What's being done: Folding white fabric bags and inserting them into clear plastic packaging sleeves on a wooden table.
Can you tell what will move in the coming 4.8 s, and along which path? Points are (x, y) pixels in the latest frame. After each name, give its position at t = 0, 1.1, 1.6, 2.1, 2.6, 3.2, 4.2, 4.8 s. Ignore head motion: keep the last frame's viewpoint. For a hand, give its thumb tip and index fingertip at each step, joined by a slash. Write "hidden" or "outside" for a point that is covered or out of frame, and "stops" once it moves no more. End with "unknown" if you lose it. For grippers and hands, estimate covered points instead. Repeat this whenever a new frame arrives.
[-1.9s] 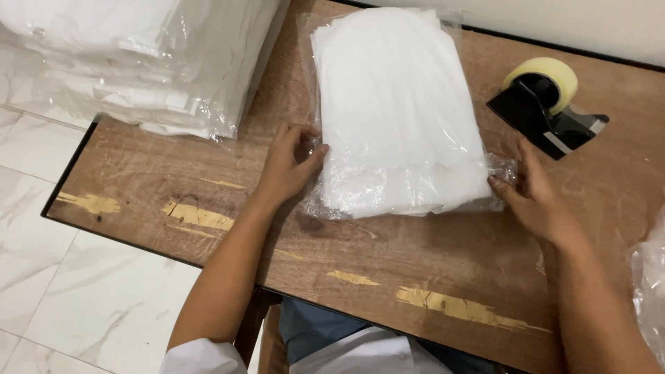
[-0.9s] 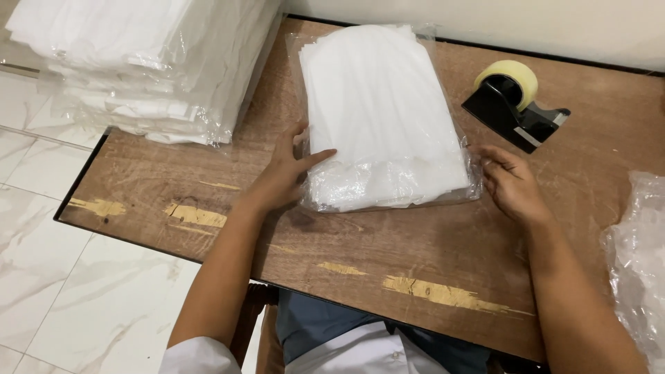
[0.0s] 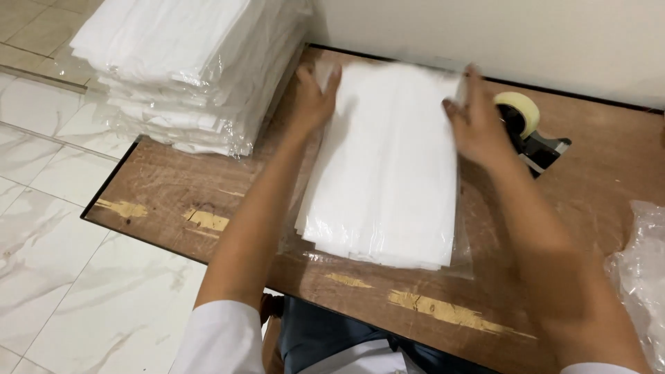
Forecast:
left hand: (338, 69)/(316, 70) (379, 91)/(375, 78) (379, 93)/(374, 81) (379, 89)/(364, 80) (353, 93)/(336, 84) (339, 96)/(340, 85) (343, 95)/(341, 85) (413, 244)/(444, 198)
right hand: (447, 101)/(477, 64) (385, 81)/(393, 72) (388, 86)/(394, 76) (393, 83)/(403, 73) (412, 84)/(415, 77) (427, 84)/(425, 76) (449, 94)/(439, 84) (450, 99)/(439, 94)

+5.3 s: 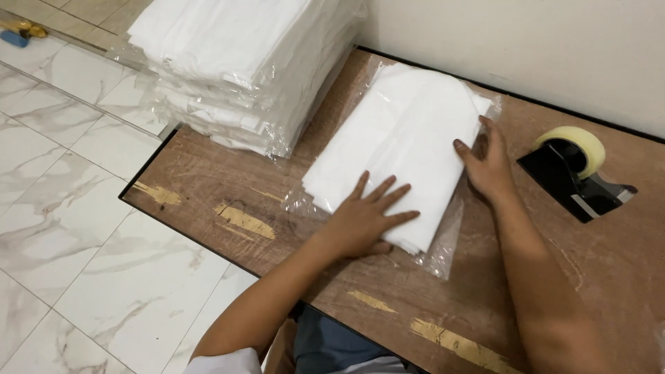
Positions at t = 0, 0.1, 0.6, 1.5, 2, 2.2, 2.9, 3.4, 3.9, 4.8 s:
clear plastic pack of white bags: (400, 158) (393, 136) (373, 119) stops
white fabric bag: hidden hidden hidden hidden outside outside outside outside outside (519, 287)
left hand: (388, 250)/(416, 216) (375, 224)/(398, 193) (366, 196)/(383, 164) (448, 246)/(457, 238) outside outside (619, 257)/(624, 257) (606, 285)/(605, 246) (532, 270)/(548, 244) (472, 268)/(477, 255)
right hand: (454, 142)/(481, 120) (433, 145)/(457, 120) (406, 124)/(421, 99) (448, 191)/(463, 161) outside outside outside (596, 371)/(590, 342) (621, 371)/(659, 353) outside

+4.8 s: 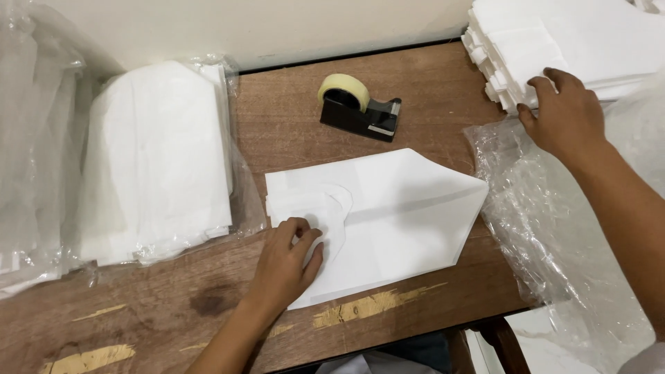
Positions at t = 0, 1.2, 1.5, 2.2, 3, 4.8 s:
white fabric bag: (577, 44) (404, 152) (364, 205) (354, 208) (363, 214) (363, 214)
white fabric bag: hidden (481, 49) (481, 49) (481, 49) (481, 49) (472, 106)
left hand: (319, 243)/(315, 230) (285, 221)/(300, 207) (279, 218)/(291, 202) (272, 224)/(257, 189) (297, 237)/(296, 211) (295, 235)/(286, 205)
right hand: (524, 108)/(535, 83) (425, 233)/(431, 219) (330, 282)/(357, 276) (369, 250)/(358, 209) (385, 234)/(377, 199) (503, 71)/(496, 51)

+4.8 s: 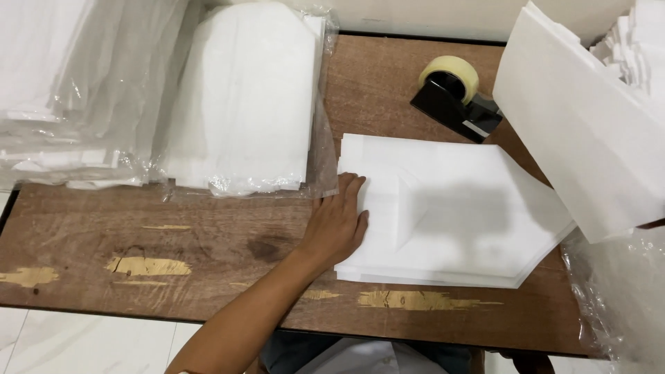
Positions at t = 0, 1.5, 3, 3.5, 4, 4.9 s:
white fabric bag: (582, 130) (450, 210) (444, 210) (444, 210) (444, 210) hidden
white fabric bag: hidden outside outside outside (581, 132) (447, 202)
left hand: (363, 212)/(362, 180) (355, 202)/(360, 185) (358, 201)/(363, 184) (355, 201)/(359, 185) (355, 195)/(355, 184) (351, 200)/(348, 174)
right hand: (630, 100)/(628, 76) (416, 270)/(408, 223) outside unknown

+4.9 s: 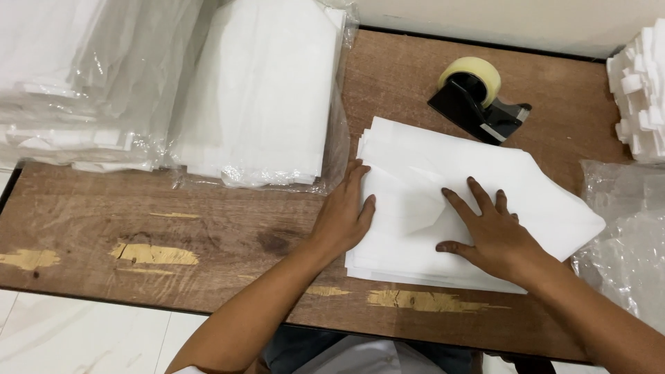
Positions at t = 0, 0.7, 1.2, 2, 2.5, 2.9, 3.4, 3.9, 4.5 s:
white fabric bag: hidden outside outside hidden hidden hidden (475, 211) (470, 209) (462, 210)
left hand: (370, 196)/(368, 169) (371, 198)/(374, 176) (374, 197)/(377, 174) (373, 199)/(375, 175) (373, 198)/(375, 175) (369, 198)/(370, 175) (353, 178)/(355, 161) (369, 199)/(378, 180) (372, 200)/(381, 181)
right hand: (440, 243)/(448, 194) (601, 156)/(612, 123) (650, 148)/outside unknown

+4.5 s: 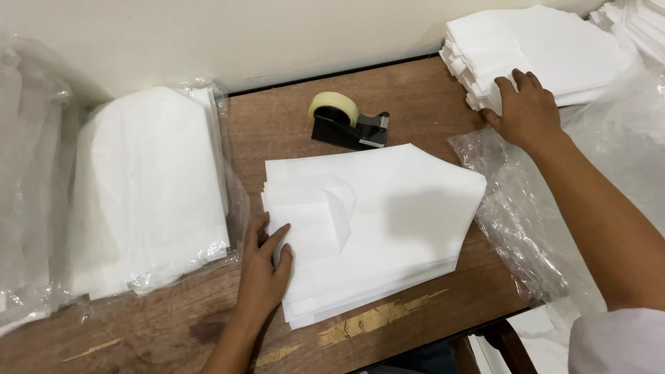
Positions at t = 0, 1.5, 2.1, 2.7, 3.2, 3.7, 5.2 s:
white fabric bag: (538, 54) (459, 115) (366, 205) (370, 209) (372, 204) (377, 207) (387, 203)
left hand: (287, 246)/(289, 225) (280, 249)/(283, 229) (259, 241)/(262, 224) (277, 252)/(276, 236) (309, 278)/(289, 256) (331, 250)/(317, 231) (271, 230)/(253, 204)
right hand: (487, 112)/(499, 84) (429, 194)/(451, 205) (342, 211)/(355, 183) (366, 224)/(374, 197) (362, 221)/(376, 194) (386, 188)/(376, 181) (389, 182)/(379, 161)

